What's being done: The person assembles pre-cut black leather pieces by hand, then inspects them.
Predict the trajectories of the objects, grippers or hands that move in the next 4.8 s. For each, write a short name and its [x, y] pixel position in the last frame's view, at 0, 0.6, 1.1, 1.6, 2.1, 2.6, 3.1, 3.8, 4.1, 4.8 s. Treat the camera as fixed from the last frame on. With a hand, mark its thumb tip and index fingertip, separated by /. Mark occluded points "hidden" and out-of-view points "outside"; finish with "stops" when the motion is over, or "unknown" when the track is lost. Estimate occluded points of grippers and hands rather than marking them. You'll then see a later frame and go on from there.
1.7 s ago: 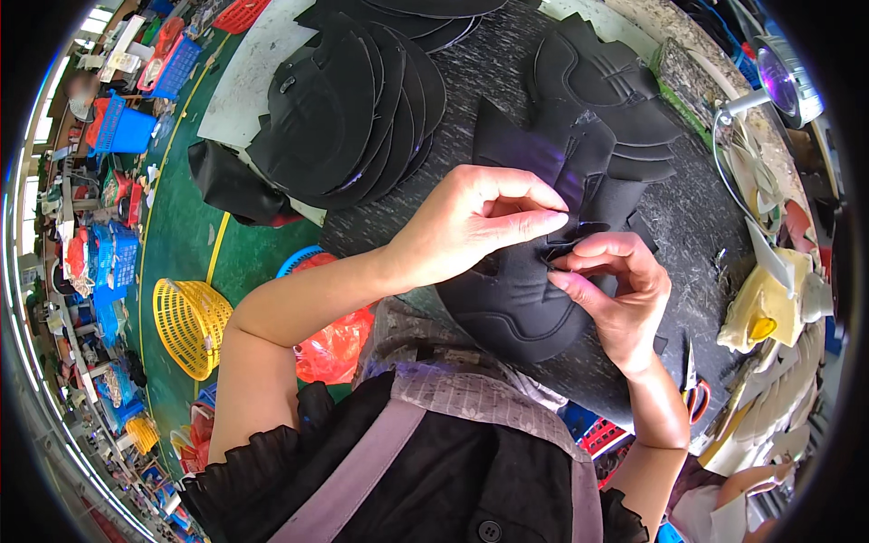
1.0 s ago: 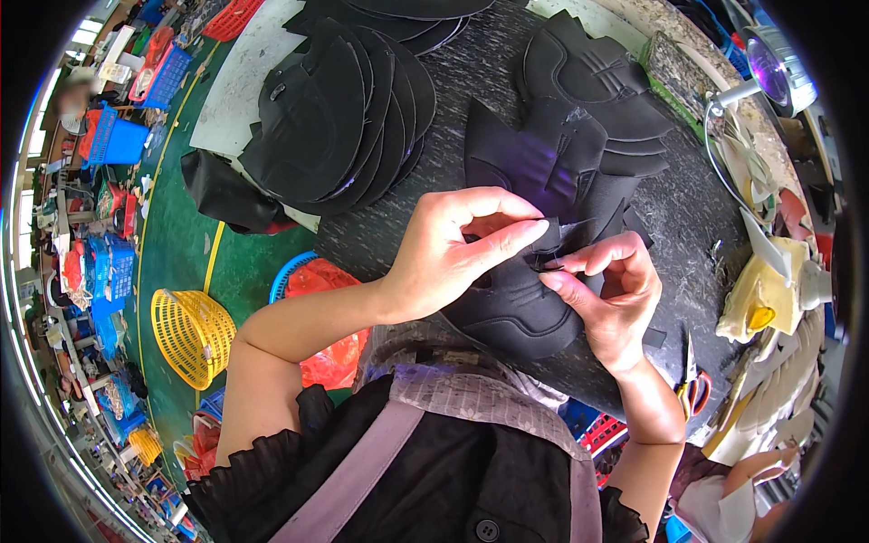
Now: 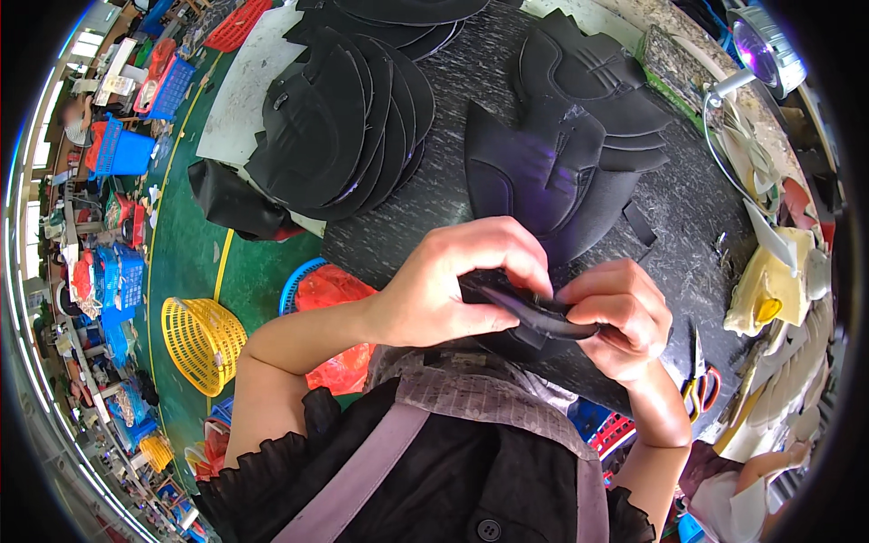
black leather shoe upper: [527, 315] [525, 355] [518, 330] [535, 349] [518, 327] [523, 337] [323, 118] stops
black leather shoe upper: [543, 183] [543, 183] [543, 183] [543, 183] [543, 183] [543, 183] [543, 183] [529, 287] [529, 310] [533, 321]
short black strap: [638, 224] [638, 224] [638, 224] [638, 224] [638, 224] [638, 224] [639, 220] [636, 268] [586, 251] [579, 263]
left hand: [510, 326]/[541, 289] [525, 333]/[542, 331] [534, 290]/[538, 263] [518, 313]/[530, 320] [536, 268]/[544, 257] [529, 310]/[530, 276] [421, 118]/[427, 75] [559, 252]/[570, 208] [564, 288]/[573, 237] [546, 282]/[557, 252]
right hand: [572, 335]/[573, 312] [553, 335]/[566, 339] [543, 304]/[561, 251] [543, 304]/[544, 278] [540, 305]/[541, 281] [543, 300]/[543, 280] [644, 243]/[652, 220] [645, 275]/[649, 257] [591, 271]/[595, 252] [605, 318]/[611, 295]

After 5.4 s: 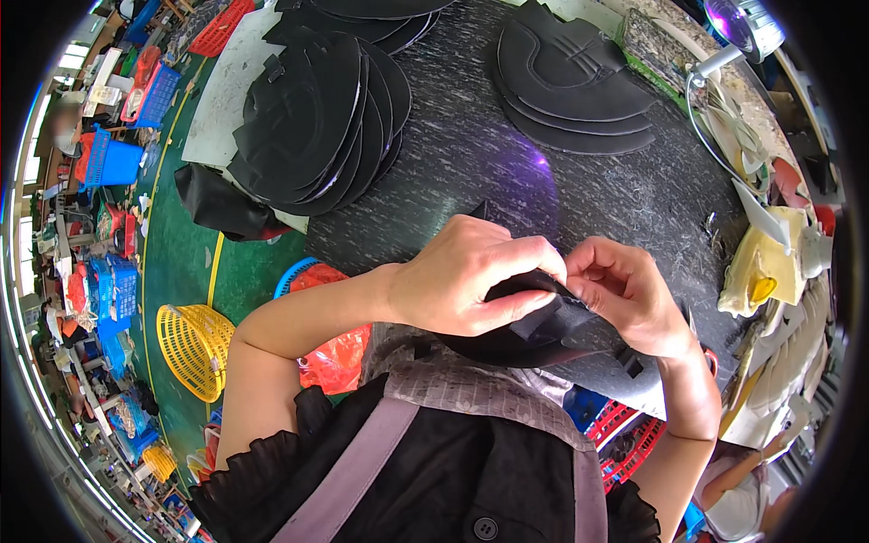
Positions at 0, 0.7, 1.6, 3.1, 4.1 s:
black leather shoe upper: [523, 319] [521, 307] [527, 318] [510, 228] [510, 228]
short black strap: [568, 289] [565, 270] [568, 260] [514, 162] [514, 162]
small metal buckle: hidden hidden hidden [608, 256] [559, 270]
left hand: [532, 296]/[543, 281] [539, 263]/[549, 245] [547, 282]/[544, 261] [566, 261]/[585, 240] [545, 288]/[550, 280]
right hand: [565, 288]/[561, 283] [562, 313]/[596, 279] [572, 284]/[583, 261] [623, 252]/[627, 238] [565, 296]/[568, 273]

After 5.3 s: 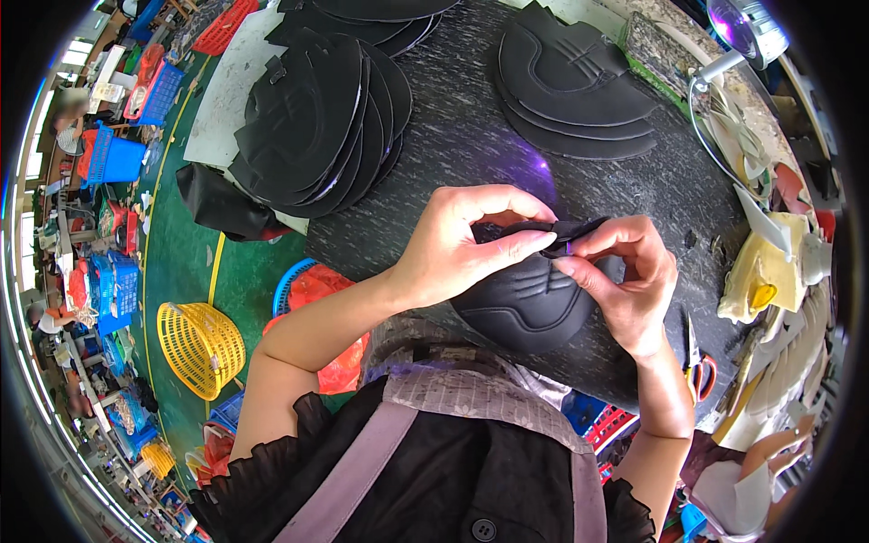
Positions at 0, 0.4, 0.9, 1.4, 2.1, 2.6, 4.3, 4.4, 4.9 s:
black leather shoe upper: [527, 285] [524, 292] [505, 305] [506, 300] [309, 118] stops
black leather shoe upper: [568, 68] [568, 68] [568, 68] [568, 68] [568, 68] [556, 94] [489, 290] [476, 303] [492, 327]
short black strap: hidden hidden hidden hidden hidden hidden [578, 212] [597, 234] [541, 254]
left hand: [538, 247]/[544, 223] [531, 263]/[543, 237] [531, 249]/[531, 234] [524, 257]/[528, 237] [281, 81]/[271, 38] [514, 165]/[517, 153] [508, 257]/[518, 228] [509, 268]/[520, 229] [527, 299]/[537, 250]
right hand: [564, 263]/[592, 238] [559, 264]/[584, 227] [547, 263]/[563, 218] [550, 266]/[560, 242] [668, 319]/[674, 305] [651, 334]/[665, 331] [595, 219]/[596, 204] [607, 245]/[608, 221] [546, 280]/[553, 269]

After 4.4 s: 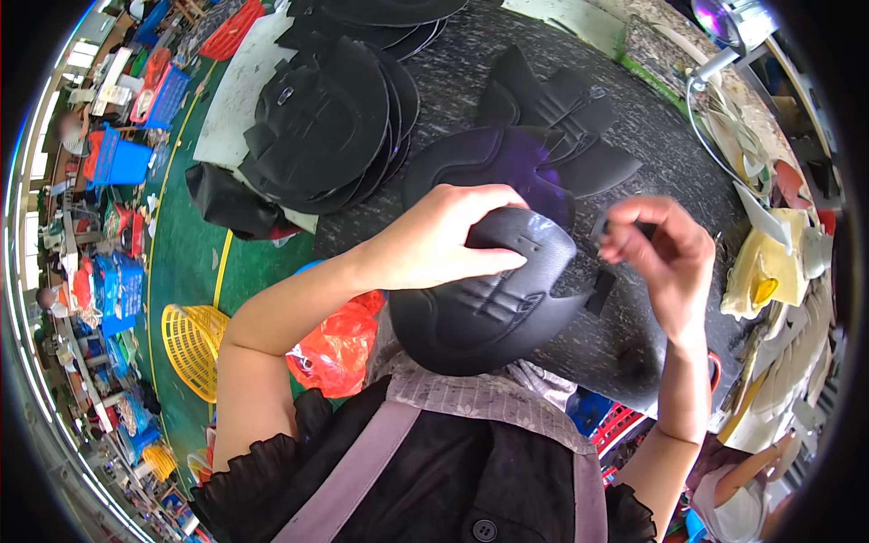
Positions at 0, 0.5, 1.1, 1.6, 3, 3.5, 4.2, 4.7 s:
black leather shoe upper: [482, 299] [498, 322] [500, 334] [511, 332] [505, 328] [518, 327] [506, 261] [497, 237]
short black strap: [600, 228] [546, 247] [550, 285] [554, 302] [559, 272] [563, 275] [522, 186] [504, 189]
left hand: [515, 262]/[525, 224] [532, 292]/[542, 245] [529, 294]/[541, 265] [522, 301]/[538, 285] [539, 300]/[540, 275] [548, 291]/[548, 267] [512, 203]/[522, 180] [529, 304]/[546, 308]
right hand: [610, 238]/[611, 215] [551, 274]/[557, 262] [560, 288]/[553, 283] [561, 286]/[560, 286] [567, 281]/[575, 273] [566, 284]/[575, 260] [700, 242]/[703, 222] [536, 340]/[538, 318]

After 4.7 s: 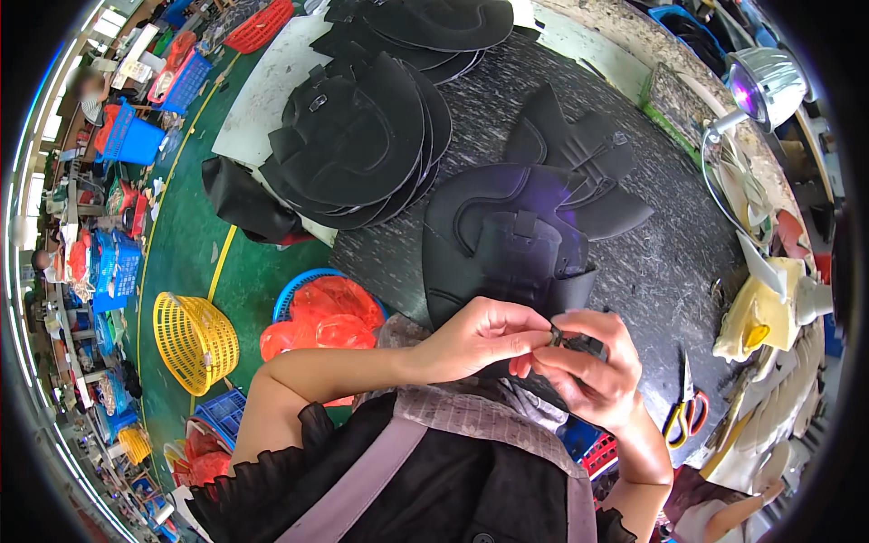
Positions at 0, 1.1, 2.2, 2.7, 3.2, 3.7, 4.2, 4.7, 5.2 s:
black leather shoe upper: [513, 271] [513, 271] [515, 318] [522, 329] [509, 330] [491, 349] [324, 153] [320, 119] [320, 119]
black leather shoe upper: [496, 197] [496, 197] [496, 197] [496, 197] [496, 197] [496, 197] [496, 197] [513, 274] [505, 313]
short black strap: [524, 225] [524, 225] [532, 265] [537, 290] [536, 289] [544, 314] [252, 99] hidden hidden
short black strap: [607, 330] [607, 330] [607, 330] [607, 330] [607, 330] [607, 330] [607, 330] [601, 332] [527, 398]
small metal buckle: [555, 334] [564, 315] [544, 290] hidden hidden hidden hidden hidden hidden
left hand: [538, 337]/[552, 342] [524, 293]/[525, 266] [509, 278]/[519, 258] [518, 322]/[525, 279] [512, 302]/[516, 286] [521, 329]/[517, 316] [242, 113]/[251, 98] [538, 261]/[584, 215] [531, 277]/[536, 244]
right hand: [542, 371]/[548, 351] [579, 329]/[574, 317] [547, 305]/[573, 305] [547, 313]/[576, 295] [540, 309]/[567, 273] [533, 331]/[563, 278] [641, 339]/[644, 326] [599, 344]/[601, 330] [547, 422]/[535, 408]

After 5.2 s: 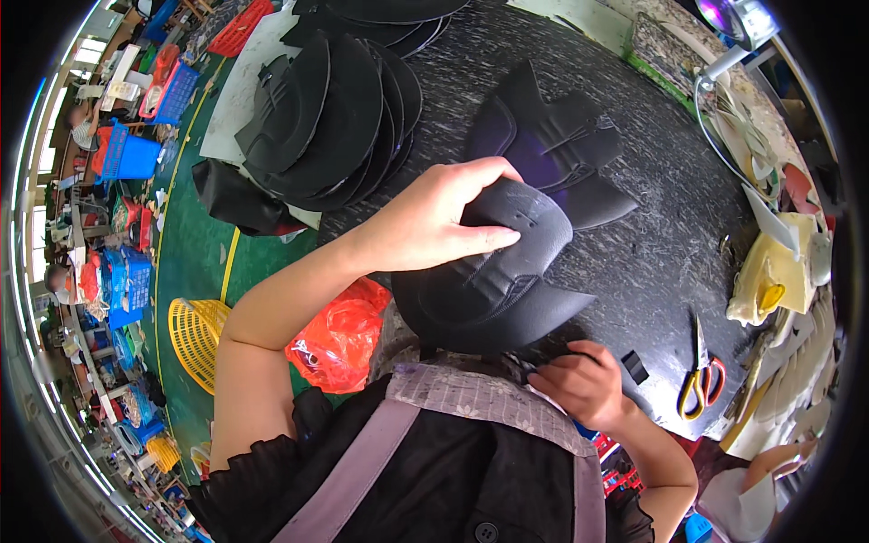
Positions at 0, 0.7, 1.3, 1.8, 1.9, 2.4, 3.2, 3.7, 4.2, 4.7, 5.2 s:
black leather shoe upper: [489, 278] [501, 327] [526, 340] [515, 347] [515, 347] [514, 336] [494, 255] [491, 227] [491, 227] [491, 227] [509, 271]
short black strap: [527, 369] [553, 269] [560, 285] [568, 314] [568, 315] [558, 286] [497, 176] [518, 177] [518, 177] [518, 177] [523, 202]
small metal buckle: hidden hidden hidden hidden hidden hidden [732, 242] [554, 295] [546, 291] [550, 259] [548, 261]
left hand: [512, 238]/[515, 203] [539, 301]/[544, 257] [541, 299]/[551, 264] [531, 308]/[549, 291] [534, 310]/[549, 293] [531, 292]/[540, 271] [488, 196]/[491, 169] [544, 291]/[558, 285] [537, 279]/[550, 275] [541, 266]/[552, 258] [505, 215]/[507, 199]
right hand: [551, 393]/[536, 379] [560, 284]/[565, 268] [595, 256]/[586, 247] [566, 287]/[561, 291] [567, 285]/[562, 289] [564, 295]/[580, 288] [736, 256]/[741, 235] [568, 295]/[565, 280] [541, 306]/[548, 274] [568, 275]/[557, 259] [563, 273]/[558, 258]

